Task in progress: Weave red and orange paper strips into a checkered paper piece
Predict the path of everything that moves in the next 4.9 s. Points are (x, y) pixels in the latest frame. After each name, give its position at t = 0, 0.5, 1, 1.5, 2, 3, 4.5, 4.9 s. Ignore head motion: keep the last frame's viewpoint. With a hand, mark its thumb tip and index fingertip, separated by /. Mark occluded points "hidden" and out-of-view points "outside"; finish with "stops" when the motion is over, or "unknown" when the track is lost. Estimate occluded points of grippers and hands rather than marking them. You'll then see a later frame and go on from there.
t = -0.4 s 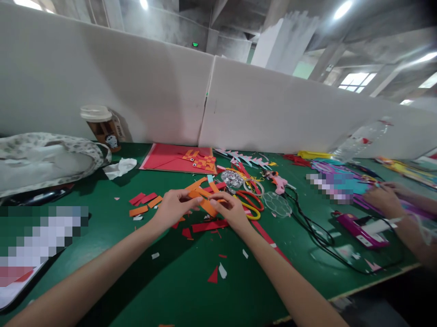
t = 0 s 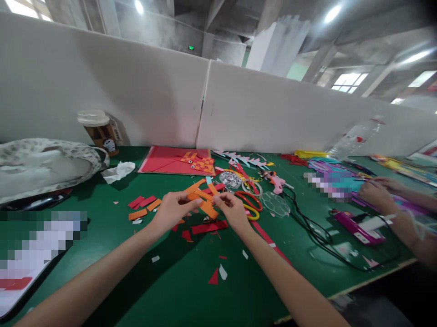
short red paper strip: (209, 227) (209, 227) (209, 227) (209, 227) (209, 227) (210, 232) (199, 213) (199, 213)
short orange paper strip: (205, 205) (201, 197) (201, 197) (201, 206) (199, 207) (201, 221) stops
left hand: (201, 201)/(198, 205) (200, 197)/(200, 200) (198, 196)/(197, 201) (195, 202)/(195, 203) (193, 206)/(190, 212) (193, 230)/(192, 231) (163, 207)/(160, 205) (174, 213)/(174, 217)
right hand: (215, 197)/(216, 202) (209, 206)/(215, 195) (215, 200)/(220, 192) (211, 206)/(214, 199) (212, 203)/(215, 196) (218, 200)/(217, 193) (263, 234)/(265, 226) (274, 237)/(267, 226)

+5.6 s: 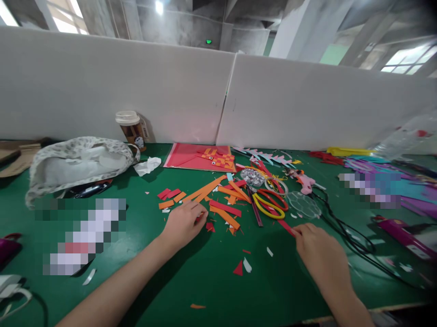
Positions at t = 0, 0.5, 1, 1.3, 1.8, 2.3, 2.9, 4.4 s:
long red paper strip: (291, 231) (289, 231) (306, 210) (240, 210) (214, 211) (219, 215) (212, 206) (215, 208)
left hand: (203, 213)/(204, 217) (207, 216)/(206, 220) (208, 217)/(209, 220) (224, 223)/(228, 224) (217, 214)/(215, 215) (214, 209)/(214, 211) (218, 219)/(217, 216) (204, 201)/(200, 197)
right hand: (298, 232)/(296, 235) (292, 231)/(292, 235) (316, 215)/(317, 217) (255, 227)/(251, 227) (227, 242)/(210, 221) (234, 231)/(215, 207) (220, 218)/(222, 222) (223, 213)/(226, 207)

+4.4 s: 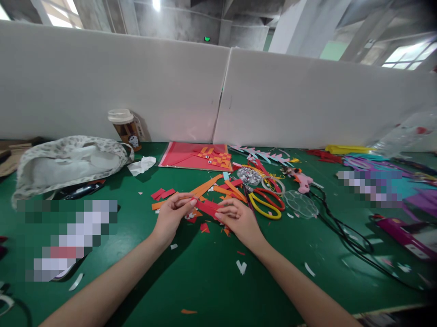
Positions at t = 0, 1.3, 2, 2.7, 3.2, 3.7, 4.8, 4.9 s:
long red paper strip: (208, 208) (215, 199) (218, 196) hidden hidden hidden hidden hidden
short red paper strip: (218, 209) (218, 209) (218, 209) (225, 202) (226, 204) (225, 198) stops
short orange paper strip: (219, 217) (219, 217) (219, 217) (225, 207) hidden hidden hidden hidden
orange paper strip: (181, 202) (181, 202) (181, 202) (181, 202) (197, 199) (210, 221) (207, 211) (205, 211)
left hand: (197, 202)/(193, 197) (196, 203)/(197, 203) (188, 200)/(188, 199) (190, 207)/(191, 204) (183, 203)/(190, 199) (199, 216)/(204, 217) (202, 207)/(198, 194) (204, 209)/(202, 196)
right hand: (217, 214)/(221, 207) (230, 198)/(234, 199) (235, 193)/(239, 187) (227, 209)/(223, 203) (230, 205)/(227, 202) (221, 214)/(216, 195) (217, 217)/(222, 233) (216, 218)/(220, 234)

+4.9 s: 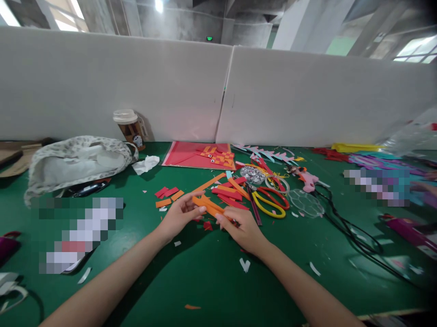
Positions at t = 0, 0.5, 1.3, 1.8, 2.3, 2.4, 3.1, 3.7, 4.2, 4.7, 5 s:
short red paper strip: (228, 194) (228, 194) (228, 194) (228, 194) (228, 194) (228, 194) (228, 194) (228, 194) (228, 194) (235, 182) (222, 189)
orange paper strip: (208, 204) (206, 207) (211, 203) (212, 201) (212, 200) (212, 200) (209, 218) (213, 206) (200, 192) (206, 193) (205, 209)
left hand: (207, 207)/(205, 194) (205, 205)/(194, 209) (201, 203)/(194, 203) (199, 202)/(197, 198) (198, 199)/(197, 198) (198, 200)/(197, 198) (210, 222)/(214, 216) (203, 208)/(204, 210) (192, 195)/(189, 195) (196, 198)/(194, 195) (199, 205)/(195, 195)
right hand: (219, 216)/(223, 231) (220, 211)/(222, 212) (225, 205)/(231, 198) (230, 201)/(235, 196) (229, 201)/(237, 196) (229, 201)/(237, 198) (223, 218)/(224, 225) (223, 207)/(226, 210) (242, 194)/(245, 194) (242, 192)/(245, 189) (228, 200)/(231, 196)

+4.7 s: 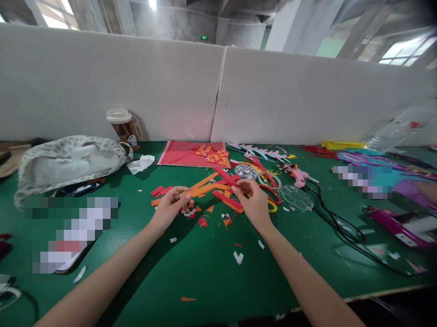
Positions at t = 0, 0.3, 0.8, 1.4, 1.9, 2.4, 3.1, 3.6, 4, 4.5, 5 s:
short red paper strip: (226, 177) (213, 183) (194, 204) (184, 199) (194, 194) (203, 207) (205, 203) (209, 202) (204, 198) (193, 199) (198, 197)
orange paper strip: (201, 190) (200, 205) (205, 205) (212, 205) stops
short red paper strip: hidden hidden hidden hidden hidden hidden hidden hidden hidden (218, 185) (232, 178)
left hand: (191, 194)/(190, 192) (195, 202)/(190, 192) (196, 201)/(192, 203) (188, 198)/(181, 178) (195, 208)/(194, 180) (203, 213)/(205, 204) (200, 208)/(200, 207) (194, 197)/(191, 203) (193, 197)/(191, 197) (190, 196)/(191, 192) (197, 209)/(204, 205)
right hand: (236, 188)/(239, 185) (222, 195)/(225, 192) (207, 213)/(209, 204) (230, 198)/(224, 194) (232, 194)/(226, 186) (214, 211)/(204, 208) (217, 205)/(211, 194) (211, 208)/(215, 200) (219, 198)/(219, 196) (234, 188)/(235, 187) (241, 184)/(245, 182)

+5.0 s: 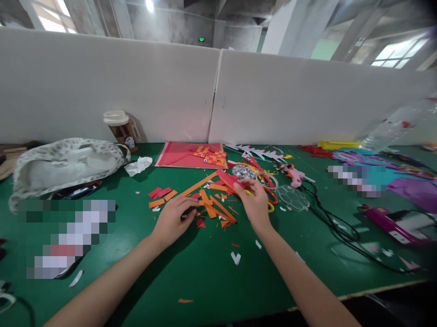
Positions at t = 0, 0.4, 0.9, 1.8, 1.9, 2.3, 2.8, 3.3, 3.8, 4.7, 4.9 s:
short red paper strip: (195, 198) (194, 198) (197, 201) (206, 206) (207, 206) (205, 207) (196, 210) (201, 208) (197, 208) (191, 210) (192, 211)
orange paper strip: (208, 204) (208, 204) (210, 211) (214, 214) (214, 214) (214, 214) (215, 215) (215, 216) (207, 224) (209, 206) (207, 216)
orange paper strip: (224, 211) (220, 205) hidden hidden hidden hidden hidden hidden (190, 222) (192, 227) (189, 237)
short red paper strip: (227, 179) (218, 189) stops
left hand: (194, 210)/(201, 206) (204, 222)/(209, 212) (198, 217)/(202, 214) (199, 219)/(206, 213) (199, 218)/(206, 213) (200, 215)/(206, 208) (192, 199)/(197, 198) (193, 200)/(198, 199) (195, 207)/(201, 203) (197, 210)/(201, 206) (198, 212)/(201, 200)
right hand: (237, 185)/(241, 183) (219, 208)/(215, 196) (210, 218)/(204, 203) (230, 194)/(233, 194) (227, 196)/(230, 197) (225, 197)/(227, 179) (215, 210)/(200, 208) (226, 205)/(221, 204) (210, 210)/(202, 212) (211, 207)/(209, 203) (211, 212)/(206, 207)

